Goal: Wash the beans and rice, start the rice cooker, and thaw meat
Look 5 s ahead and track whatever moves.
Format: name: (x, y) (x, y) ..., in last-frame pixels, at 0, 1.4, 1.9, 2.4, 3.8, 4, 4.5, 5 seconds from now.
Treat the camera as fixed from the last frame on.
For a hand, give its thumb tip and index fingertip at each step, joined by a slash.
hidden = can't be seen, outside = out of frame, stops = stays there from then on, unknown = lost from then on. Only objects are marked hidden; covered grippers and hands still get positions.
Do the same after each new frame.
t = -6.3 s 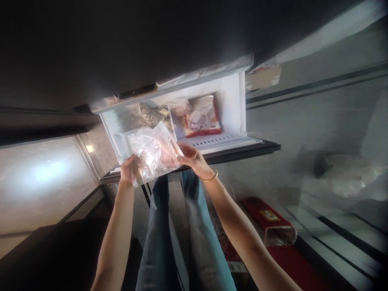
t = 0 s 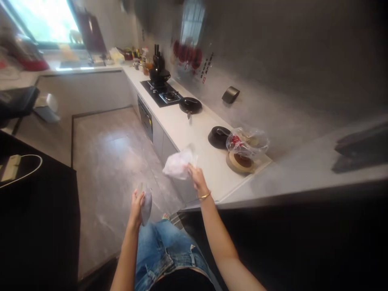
small clear bag of pink meat: (145, 205) (177, 112) stops
green-zip bag of frozen meat pieces: (179, 164) (204, 112) (199, 123) (193, 133) (185, 129) stops
left hand: (143, 194)/(140, 190) (171, 116)/(170, 115) (178, 125)/(178, 126) (188, 128)/(186, 130) (182, 125)/(180, 126) (176, 128)/(174, 128) (179, 128)/(177, 129) (178, 128)/(177, 128)
right hand: (186, 166)/(184, 171) (217, 109)/(214, 111) unknown

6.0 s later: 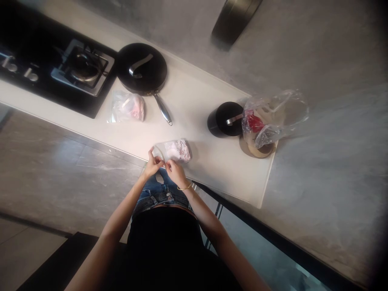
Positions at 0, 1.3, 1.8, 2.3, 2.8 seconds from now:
left hand: (164, 162)/(155, 148) (173, 163)/(160, 146) (171, 164)/(162, 148) (171, 164)/(164, 149) (166, 164)/(158, 145)
right hand: (166, 164)/(166, 167) (170, 166)/(172, 168) (172, 164)/(173, 167) (173, 164)/(171, 168) (190, 156)/(186, 156)

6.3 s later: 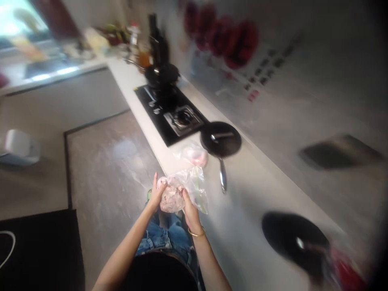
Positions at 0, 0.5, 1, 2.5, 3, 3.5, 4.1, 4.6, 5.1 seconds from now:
green-zip bag of frozen meat pieces: (179, 192) (105, 135) (97, 97) (75, 57) (76, 56) (75, 56) (72, 61) (77, 60) (77, 57)
patterned bowl of green beans: hidden hidden hidden (84, 75) (77, 66) (69, 55) (69, 55) (88, 74) (87, 74)
right hand: (182, 189)/(179, 186) (104, 130)/(106, 134) (96, 93)/(99, 97) (75, 52)/(79, 59) (74, 51)/(80, 59) (73, 52)/(78, 59) (71, 58)/(75, 63) (76, 56)/(81, 63) (76, 53)/(81, 60)

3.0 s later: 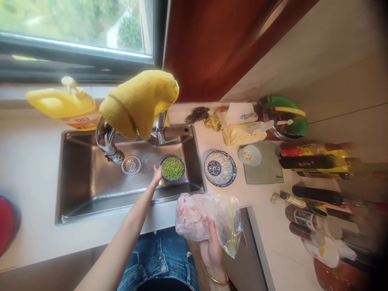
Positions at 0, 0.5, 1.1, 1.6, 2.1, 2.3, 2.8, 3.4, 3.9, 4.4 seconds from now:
green-zip bag of frozen meat pieces: (204, 219) (199, 214) (172, 189) (194, 209) (200, 206) (210, 211) (167, 184) (139, 163) stops
blue and white patterned bowl: (219, 168) (219, 168) (219, 168) (219, 168) (219, 168) (220, 167) (145, 174) (126, 165) stops
right hand: (212, 219)/(204, 210) (207, 215)/(198, 207) (178, 190)/(174, 186) (200, 207)/(194, 203) (208, 206)/(199, 201) (217, 212)/(209, 205) (173, 184)/(170, 179) (142, 164)/(140, 162) (136, 164)/(138, 163) (137, 165)/(137, 163)

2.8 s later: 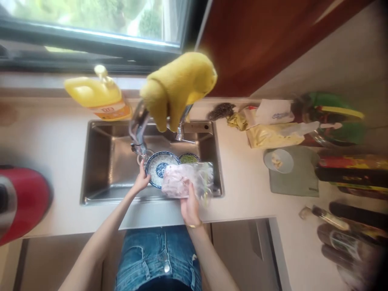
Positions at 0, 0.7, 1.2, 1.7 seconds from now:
green-zip bag of frozen meat pieces: (184, 181) (154, 157) stops
blue and white patterned bowl: (161, 169) (142, 158) stops
left hand: (151, 175)/(143, 159) (140, 163)/(131, 153) (142, 156)/(140, 151) (142, 157)/(139, 153)
right hand: (191, 182)/(186, 177) (157, 159)/(155, 156) (151, 158)/(153, 157) (152, 159)/(152, 158)

